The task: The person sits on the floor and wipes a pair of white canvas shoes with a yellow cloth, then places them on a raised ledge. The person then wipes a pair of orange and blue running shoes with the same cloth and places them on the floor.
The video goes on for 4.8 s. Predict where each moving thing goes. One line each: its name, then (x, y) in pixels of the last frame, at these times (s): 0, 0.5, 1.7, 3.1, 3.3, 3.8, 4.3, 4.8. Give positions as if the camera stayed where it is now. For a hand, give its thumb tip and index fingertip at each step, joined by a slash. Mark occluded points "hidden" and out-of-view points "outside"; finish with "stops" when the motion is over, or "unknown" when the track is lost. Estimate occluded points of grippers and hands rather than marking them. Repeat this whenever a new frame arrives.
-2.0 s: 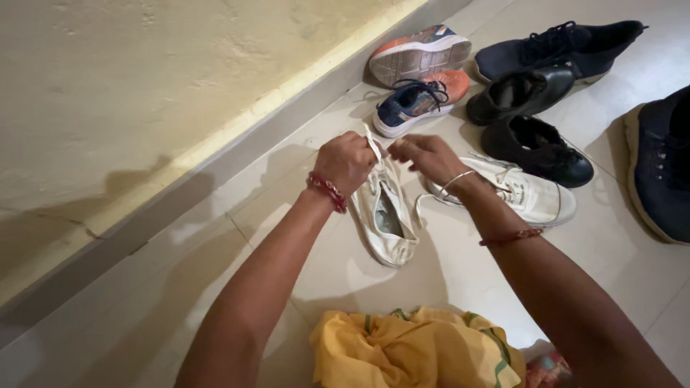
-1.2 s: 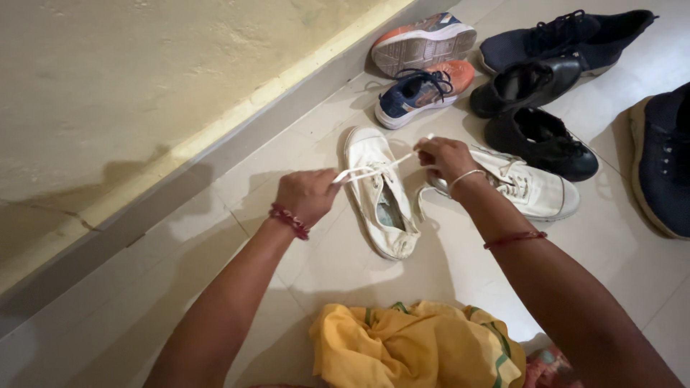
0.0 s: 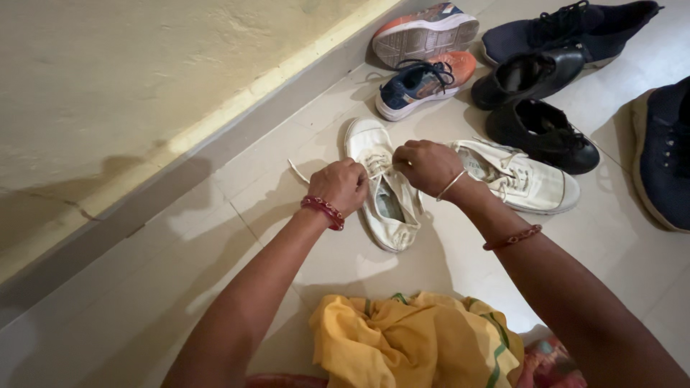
left hand: (365, 181)/(361, 183) (370, 169)/(367, 171) (380, 154)/(379, 158) (378, 160)/(383, 158) (384, 170)/(385, 164) (382, 163)/(377, 163) stops
right hand: (396, 168)/(398, 166) (402, 163)/(402, 161) (393, 169)/(393, 178) (395, 168)/(383, 161) (392, 169)/(379, 162) (389, 158)/(387, 167) (400, 148)/(392, 165) (391, 162)/(385, 162)

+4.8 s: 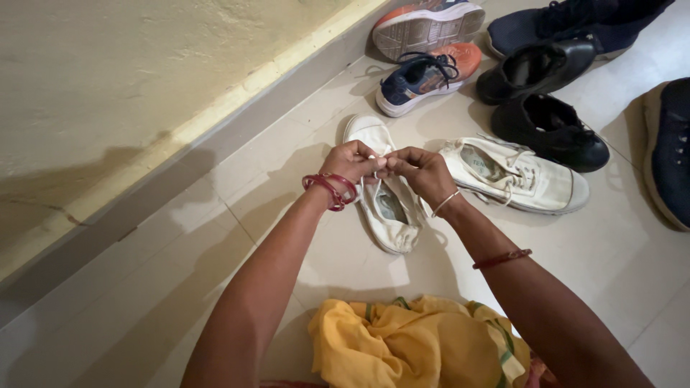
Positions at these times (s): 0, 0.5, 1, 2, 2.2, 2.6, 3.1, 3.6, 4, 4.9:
white canvas shoe: (384, 186) (384, 186) (380, 188) (389, 189) (384, 185) (388, 185) (385, 180) (386, 183) (390, 190) (402, 186)
left hand: (382, 159)/(374, 158) (381, 159)/(380, 158) (381, 174)/(382, 166) (379, 176)/(372, 169) (377, 193)/(370, 185) (371, 185)/(365, 190) (380, 189)/(374, 195) (379, 191)/(365, 193) (379, 205)/(360, 175) (401, 231)/(393, 214)
right hand: (389, 159)/(383, 159) (387, 160)/(385, 157) (393, 171)/(382, 161) (392, 155)/(395, 149) (395, 151)/(402, 146) (403, 139)/(392, 159) (400, 146)/(398, 143) (401, 134)/(398, 138) (418, 172)/(420, 169) (414, 211)/(416, 208)

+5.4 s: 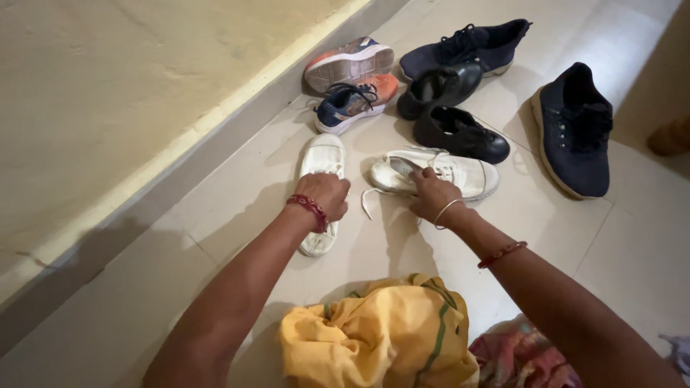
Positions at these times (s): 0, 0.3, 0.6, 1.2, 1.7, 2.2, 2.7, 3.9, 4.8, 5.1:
white canvas shoe: (436, 175) (405, 187) (400, 191) (408, 194) (406, 191) (370, 193) (365, 223) (366, 203) (363, 225) (362, 226)
yellow cloth with green stripe: (377, 335) (377, 335) (377, 335) (388, 344) (507, 241) (481, 222) (415, 206) (469, 233) (467, 235) (471, 227)
left hand: (340, 202)/(339, 197) (359, 189)/(357, 176) (377, 204)/(368, 175) (383, 203)/(379, 177) (383, 211)/(374, 183) (357, 218)/(333, 191) (358, 215)/(351, 191) (359, 215)/(361, 205) (349, 224)/(349, 218) (346, 215)/(344, 211)
right hand: (415, 205)/(413, 177) (417, 218)/(392, 211) (424, 216)/(397, 210) (421, 349)/(390, 284) (521, 189)/(519, 176) (432, 226)/(432, 194) (383, 197)/(373, 165) (414, 209)/(410, 176) (418, 160)/(421, 150) (368, 236)/(374, 212)

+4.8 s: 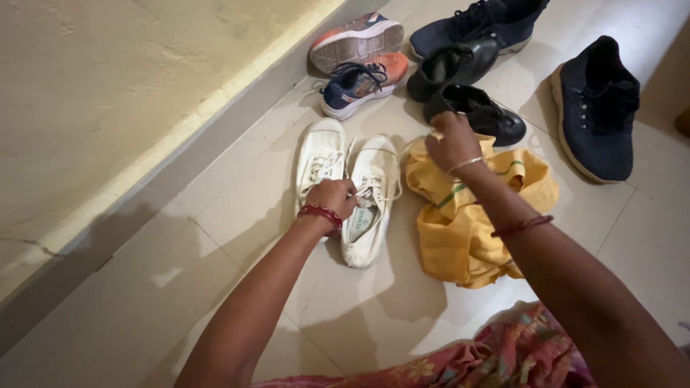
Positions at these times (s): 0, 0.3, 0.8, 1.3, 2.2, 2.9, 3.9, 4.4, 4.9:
left hand: (355, 200)/(354, 194) (351, 191)/(349, 188) (355, 193)/(348, 196) (351, 189)/(346, 190) (375, 187)/(375, 183) (375, 196)/(368, 183) (366, 188)/(363, 179) (345, 208)/(347, 199) (333, 191)/(329, 192)
right hand: (426, 133)/(430, 123) (374, 211)/(381, 187) (388, 195)/(394, 191) (398, 200)/(400, 202) (401, 189)/(400, 182) (387, 205)/(390, 198) (393, 200)/(389, 191) (397, 187)/(396, 180) (409, 184)/(410, 177)

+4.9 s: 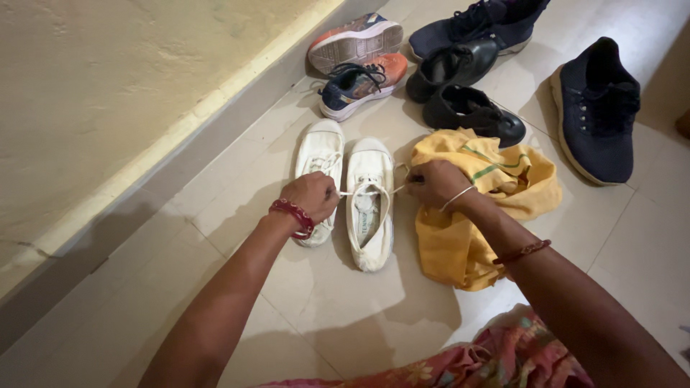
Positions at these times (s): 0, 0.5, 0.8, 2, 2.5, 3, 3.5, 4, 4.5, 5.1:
white canvas shoe: (370, 204) (367, 208) (371, 200) (368, 205) (367, 208) (356, 230) (367, 200) (371, 195) (382, 191) (383, 176)
yellow cloth with green stripe: (481, 205) (481, 205) (481, 205) (481, 205) (457, 210) (404, 199) (476, 198) (528, 194) stops
left hand: (334, 195)/(329, 196) (375, 151)/(360, 147) (333, 112)/(341, 130) (349, 166)/(362, 169) (334, 139)/(343, 169) (363, 137)/(358, 145) (354, 135)/(361, 146) (364, 131)/(372, 135) (362, 127)/(371, 133) (369, 131)/(374, 128)
right hand: (409, 188)/(410, 181) (372, 172)/(376, 159) (370, 152)/(371, 162) (384, 140)/(389, 150) (429, 169)/(432, 138) (355, 171)/(362, 161) (461, 156)/(462, 145) (363, 258)/(346, 224) (382, 255)/(372, 235) (387, 224)/(384, 211)

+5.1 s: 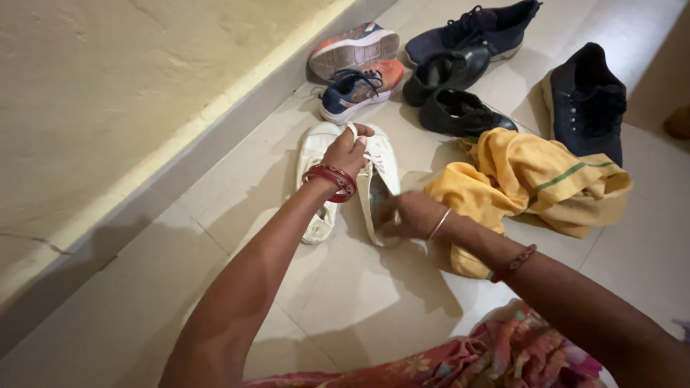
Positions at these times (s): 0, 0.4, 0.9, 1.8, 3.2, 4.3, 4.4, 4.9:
left hand: (364, 139)/(368, 136) (368, 139)/(371, 128) (369, 135)/(372, 127) (374, 153)/(361, 152) (368, 190)/(364, 179) (365, 186)/(361, 181) (364, 185)/(363, 179) (345, 182)/(348, 181)
right hand: (384, 230)/(380, 217) (379, 152)/(375, 137) (378, 141)/(387, 141) (381, 129)/(376, 143) (383, 186)/(379, 180) (384, 173)/(383, 168) stops

